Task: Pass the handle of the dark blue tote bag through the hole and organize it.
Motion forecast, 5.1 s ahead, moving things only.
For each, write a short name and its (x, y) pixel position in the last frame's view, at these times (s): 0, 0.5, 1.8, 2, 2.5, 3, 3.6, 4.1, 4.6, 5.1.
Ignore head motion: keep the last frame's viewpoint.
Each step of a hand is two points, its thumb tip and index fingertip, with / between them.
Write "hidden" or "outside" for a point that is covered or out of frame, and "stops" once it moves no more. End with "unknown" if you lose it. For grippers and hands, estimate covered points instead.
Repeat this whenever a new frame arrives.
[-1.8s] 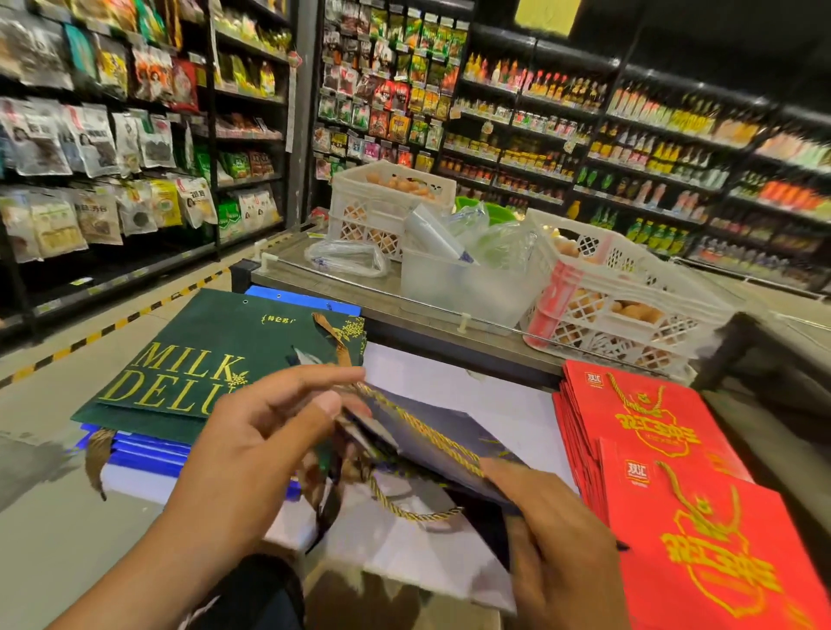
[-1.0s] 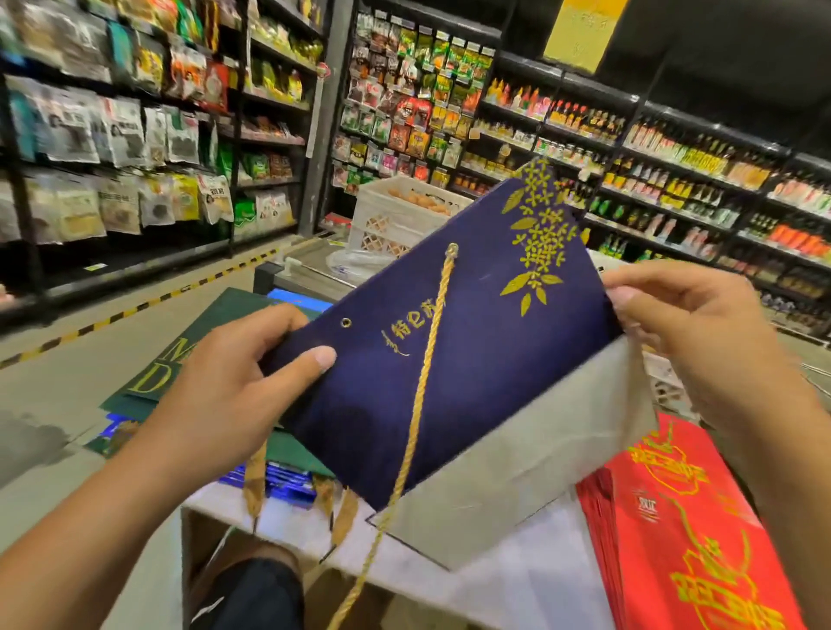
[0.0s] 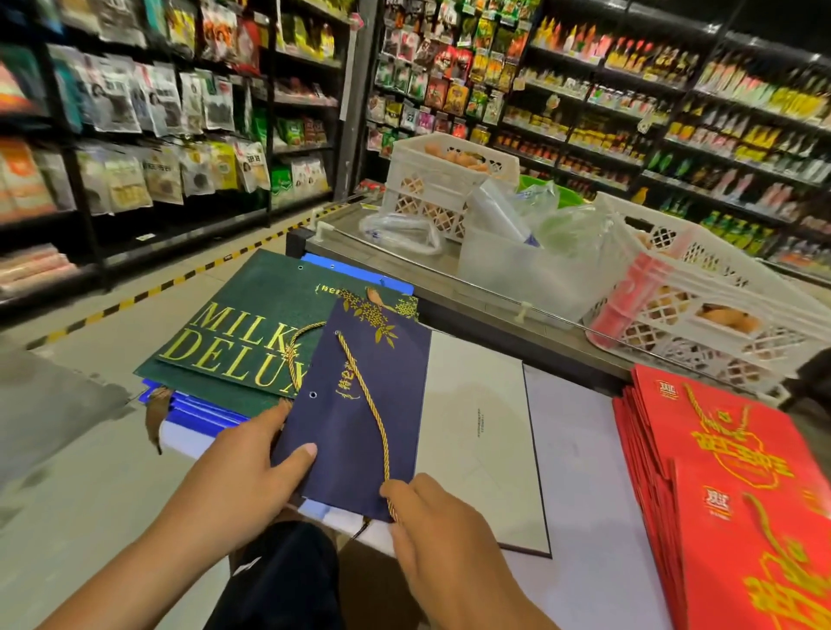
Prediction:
dark blue tote bag with gold rope handles: (413, 422) (415, 421) (402, 407) (419, 414) (443, 423) (457, 432) (466, 435) (477, 438) (481, 446) (487, 454)
left hand: (315, 443)/(318, 414) (393, 496)/(389, 474) (276, 382)/(290, 374) (300, 390)/(315, 378) (334, 395)/(346, 385) (347, 411)/(369, 405) (351, 406)/(380, 397) (363, 420)/(374, 415) (377, 424)/(377, 435) (365, 445)/(369, 449)
right hand: (389, 517)/(374, 477) (388, 476)/(380, 476) (340, 415)/(331, 424) (346, 398)/(334, 403) (374, 404)/(366, 401) (383, 413)/(374, 410) (385, 409)/(376, 414) (389, 411)/(381, 401) (386, 424)/(380, 423) (392, 435)/(385, 433)

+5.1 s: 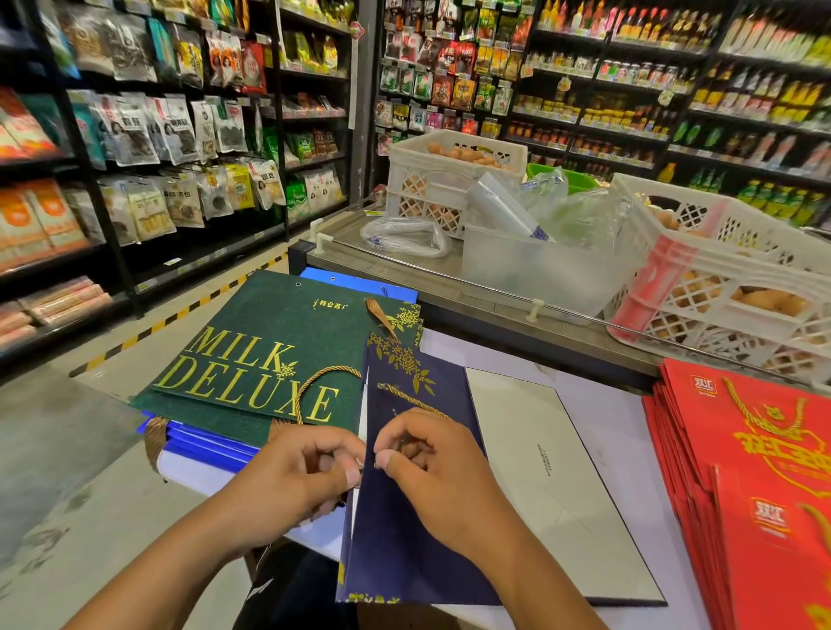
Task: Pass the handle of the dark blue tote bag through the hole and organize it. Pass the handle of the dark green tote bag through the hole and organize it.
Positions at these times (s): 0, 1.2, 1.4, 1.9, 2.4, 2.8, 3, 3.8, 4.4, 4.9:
dark blue tote bag with gold rope handles: (491, 474) (548, 459) (650, 494) hidden outside outside outside outside outside (666, 397)
left hand: (359, 468)/(363, 473) (395, 444)/(397, 438) (415, 413)/(439, 416) (418, 333)/(462, 310) (564, 498)/(586, 482) (735, 437)/(707, 428) (735, 458)/(698, 414) (800, 504)/(758, 433) (797, 499)/(751, 427) (572, 397)/(561, 374)
right hand: (386, 457)/(376, 457) (427, 563)/(433, 458) (552, 575)/(551, 476) (803, 549)/(823, 512) outside outside outside outside outside (620, 419)/(615, 378)

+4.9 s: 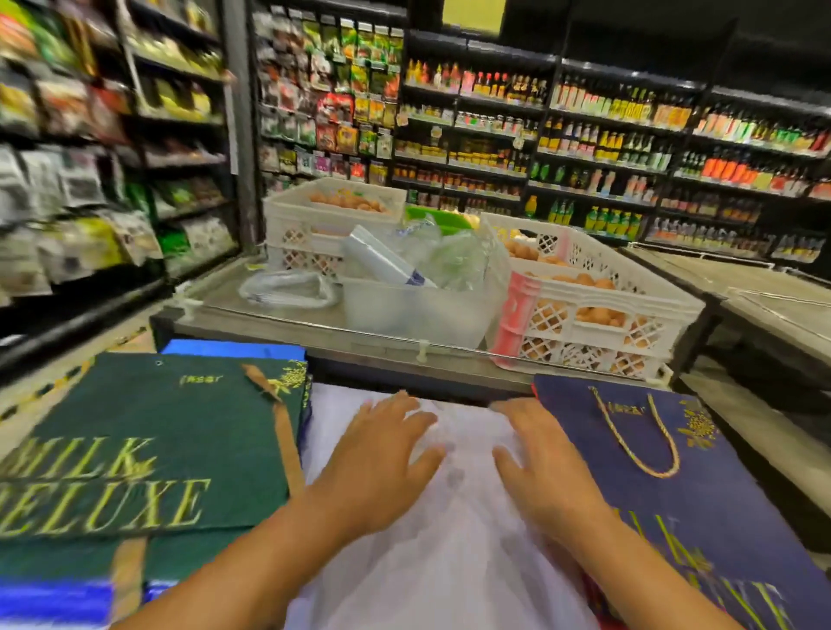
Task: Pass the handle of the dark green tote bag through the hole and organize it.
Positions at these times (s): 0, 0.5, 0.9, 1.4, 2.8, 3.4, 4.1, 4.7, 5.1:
dark green tote bag with brown ribbon handles: (149, 442) (143, 449) (139, 441) (220, 482) (379, 542) (387, 550) (412, 564) (423, 553) (422, 552)
left hand: (447, 442)/(441, 416) (63, 477)/(21, 446) (71, 469)/(36, 432) (159, 523)/(173, 510) (343, 608)/outside outside (309, 605)/(330, 575) (350, 595)/(348, 608) (346, 607)/(348, 607)
right hand: (497, 449)/(488, 410) (285, 470)/(286, 484) (300, 447)/(296, 472) (358, 462)/(342, 451) (428, 572)/(408, 533) (370, 579)/(359, 591) (403, 611)/(399, 606) (376, 587)/(371, 586) (370, 601)/(364, 597)

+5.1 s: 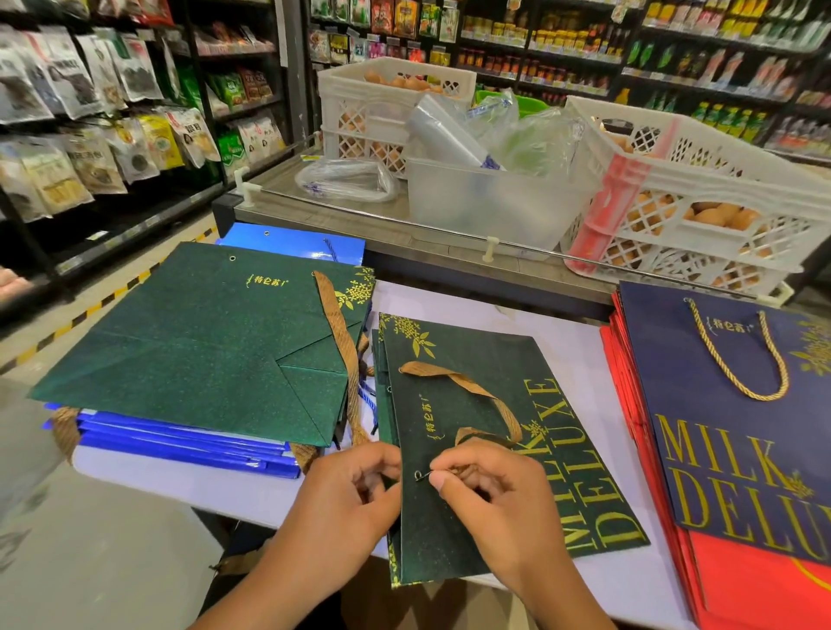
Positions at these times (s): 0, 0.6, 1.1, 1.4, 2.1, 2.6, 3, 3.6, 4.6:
dark green tote bag with brown ribbon handles: (500, 435) (503, 434) (493, 435) (501, 430) (495, 438) (490, 463) (491, 450) (533, 330) (495, 427)
left hand: (413, 477)/(415, 477) (420, 475)/(419, 470) (401, 492)/(409, 489) (398, 491)/(416, 477) (407, 489)/(419, 471) (403, 512)/(416, 487) (371, 477)/(370, 413) (435, 482)/(423, 498) (401, 457)/(403, 459)
right hand: (435, 475)/(432, 470) (425, 474)/(411, 472) (433, 482)/(423, 467) (432, 475)/(427, 477) (429, 481)/(423, 478) (493, 563)/(464, 510) (516, 554)/(488, 499) (649, 323)/(662, 285) (471, 335)/(461, 315)

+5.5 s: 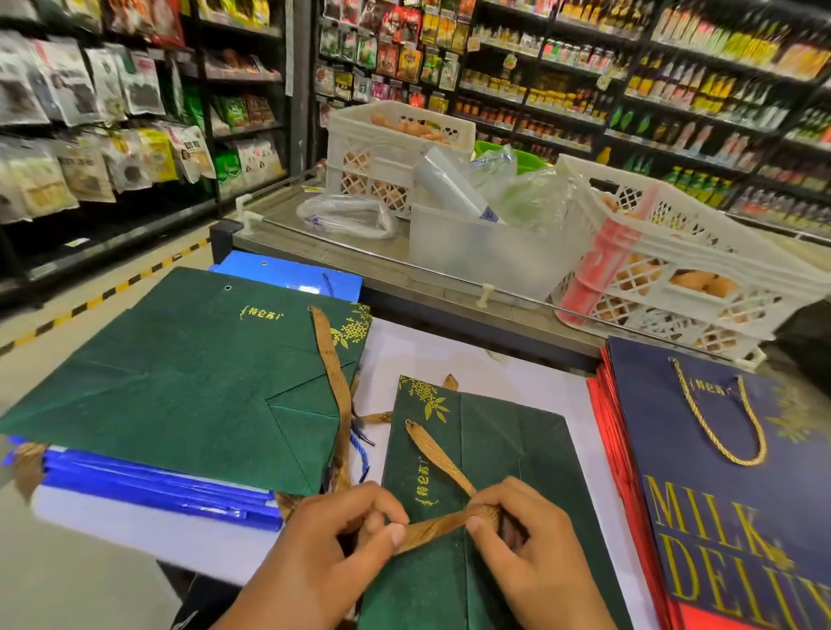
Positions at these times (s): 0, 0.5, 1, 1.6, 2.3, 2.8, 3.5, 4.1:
dark green tote bag with brown ribbon handles: (493, 500) (506, 484) (516, 486) (517, 485) (512, 498) (500, 495) (512, 491) (511, 493)
left hand: (400, 533)/(402, 532) (394, 535)/(385, 518) (394, 541)/(388, 524) (385, 522)/(401, 505) (406, 493)/(416, 462) (409, 500)/(428, 481) (440, 488)/(430, 493) (419, 487)/(420, 494)
right hand: (472, 523)/(466, 519) (500, 479)/(478, 457) (394, 553)/(378, 482) (448, 482)/(461, 490) (451, 488)/(447, 484) (449, 477)/(442, 481) (443, 484)/(439, 484) (442, 485)/(436, 485)

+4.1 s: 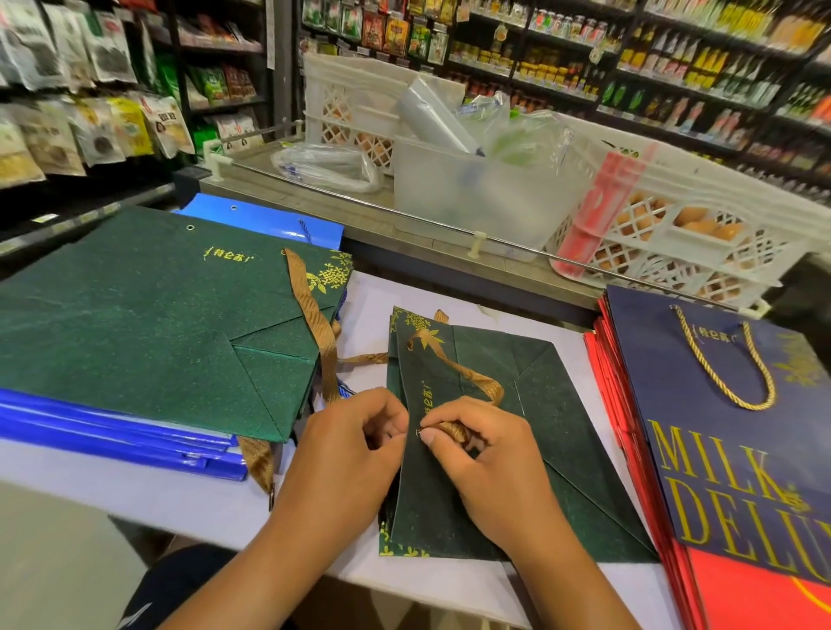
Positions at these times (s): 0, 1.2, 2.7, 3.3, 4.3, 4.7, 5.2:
dark green tote bag with brown ribbon handles: (506, 435) (495, 432) (595, 474) (729, 481) (744, 435) (717, 435) (717, 432)
left hand: (405, 432)/(405, 439) (403, 430)/(414, 419) (394, 379)/(408, 355) (538, 438)/(553, 451) (728, 388)/(702, 348) (729, 408)/(688, 350) (726, 408)/(683, 349)
right hand: (430, 431)/(423, 429) (458, 427)/(454, 386) (714, 550)/(697, 523) outside (792, 420)/(799, 380) (762, 421)/(768, 386) (780, 418)/(772, 385)

